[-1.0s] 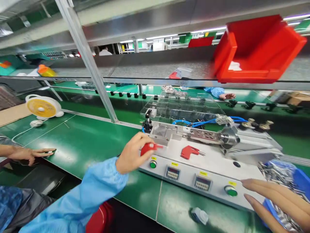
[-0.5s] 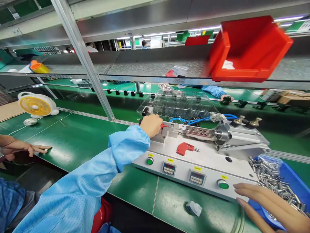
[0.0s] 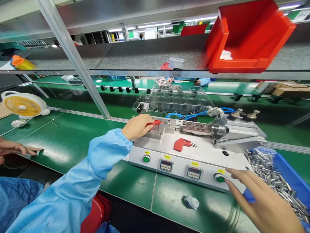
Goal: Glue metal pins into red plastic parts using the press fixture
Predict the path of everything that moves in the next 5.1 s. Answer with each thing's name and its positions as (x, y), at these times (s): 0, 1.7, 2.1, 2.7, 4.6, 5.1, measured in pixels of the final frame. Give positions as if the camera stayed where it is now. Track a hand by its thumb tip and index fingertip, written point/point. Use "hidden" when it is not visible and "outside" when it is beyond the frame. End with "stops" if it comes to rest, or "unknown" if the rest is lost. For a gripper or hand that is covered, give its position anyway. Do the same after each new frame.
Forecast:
red plastic part: (182, 144) (188, 141) (176, 182) (168, 192) hidden hidden
left hand: (151, 125)/(152, 126) (186, 141)/(184, 137) (177, 185)/(177, 176) (168, 191)/(170, 185) unknown

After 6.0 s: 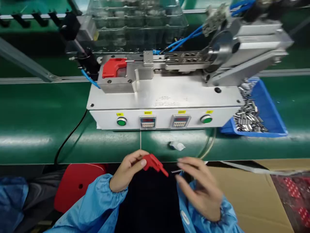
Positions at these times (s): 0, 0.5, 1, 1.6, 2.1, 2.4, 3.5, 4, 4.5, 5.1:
red plastic part: (113, 67) (113, 67) (113, 67) (113, 67) (113, 67) (113, 67) (113, 67) (113, 67) (115, 62) (116, 60)
red plastic part: (153, 163) (145, 152) (144, 153) (144, 153) (141, 150) (141, 149) (145, 145) (145, 142) (143, 141) (144, 140)
white glue bottle: (177, 146) (174, 152) (170, 155) (169, 155) (175, 150) stops
left hand: (148, 159)/(151, 159) (146, 156)/(143, 147) (146, 157)/(142, 148) (146, 157)/(142, 149) (143, 151)/(138, 142) (141, 151)/(138, 142) (144, 147)/(145, 138) (144, 146)/(145, 135) (143, 145)/(145, 131) (146, 145)/(146, 133)
right hand: (178, 168)/(175, 158) (169, 151)/(169, 149) (166, 154)/(167, 157) (167, 154)/(167, 155) (172, 150)/(170, 145) (187, 160)/(184, 143) unknown

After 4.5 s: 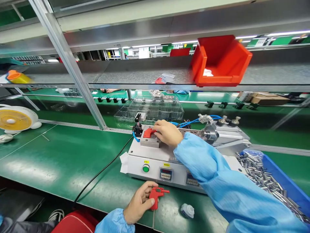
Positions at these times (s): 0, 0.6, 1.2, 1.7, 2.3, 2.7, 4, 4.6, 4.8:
red plastic part: (149, 133) (149, 131) (169, 151) (170, 151) (170, 151) (170, 151) (170, 151) (170, 151) (176, 148)
red plastic part: (155, 195) (155, 195) (152, 196) (146, 137) (153, 131) (148, 133) stops
left hand: (155, 199)/(157, 186) (158, 201)/(158, 188) (155, 204)/(156, 192) (146, 139)/(148, 133) (149, 131)/(148, 132) (145, 168)/(145, 169) (143, 167)/(146, 168) (165, 162)/(164, 158) (178, 154)/(173, 144)
right hand: (157, 131)/(154, 131) (154, 128)/(153, 129) (176, 147)/(175, 150) (192, 161)/(189, 159) (213, 181)/(207, 177) (215, 186)/(208, 178) (216, 181)/(215, 180) (207, 178)/(212, 177) (204, 173)/(212, 177)

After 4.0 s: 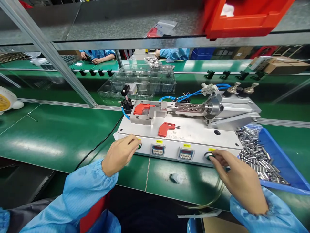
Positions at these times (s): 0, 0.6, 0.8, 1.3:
red plastic part: (166, 129) (166, 129) (173, 124) (111, 135)
left hand: (137, 143)/(140, 144) (159, 139)/(159, 134) (175, 130)/(170, 120) (112, 135)/(115, 128)
right hand: (214, 155)/(212, 154) (203, 152)/(209, 150) (200, 147)/(208, 150) (203, 150)/(210, 149)

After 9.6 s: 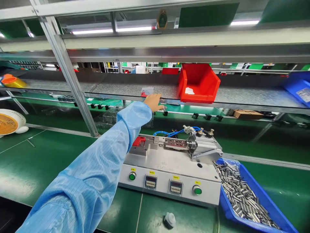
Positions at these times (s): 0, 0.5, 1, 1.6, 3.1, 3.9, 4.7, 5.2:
red plastic part: hidden hidden outside (132, 222) (131, 220) (131, 221) (132, 220) (136, 205)
white glue bottle: (170, 220) (170, 220) (170, 220) outside outside outside (157, 225) hidden
left hand: (162, 105)/(162, 96) outside outside (133, 221)/(133, 225) (132, 221)/(131, 223) (132, 220)/(132, 223) (133, 223)/(132, 227) (137, 208)/(141, 211)

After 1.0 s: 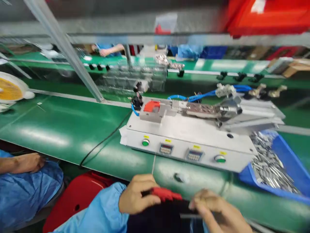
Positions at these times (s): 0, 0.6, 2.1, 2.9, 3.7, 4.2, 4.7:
red plastic part: (164, 194) (151, 180) (150, 179) (150, 180) (151, 178) (155, 170) (152, 175)
white glue bottle: (181, 177) (184, 191) (177, 191) (178, 191) (176, 186) hidden hidden
left hand: (160, 199)/(160, 193) (152, 180)/(152, 181) (151, 180)/(150, 180) (151, 180)/(151, 180) (152, 181)/(151, 182) (157, 175)/(159, 174) (152, 175)/(151, 174)

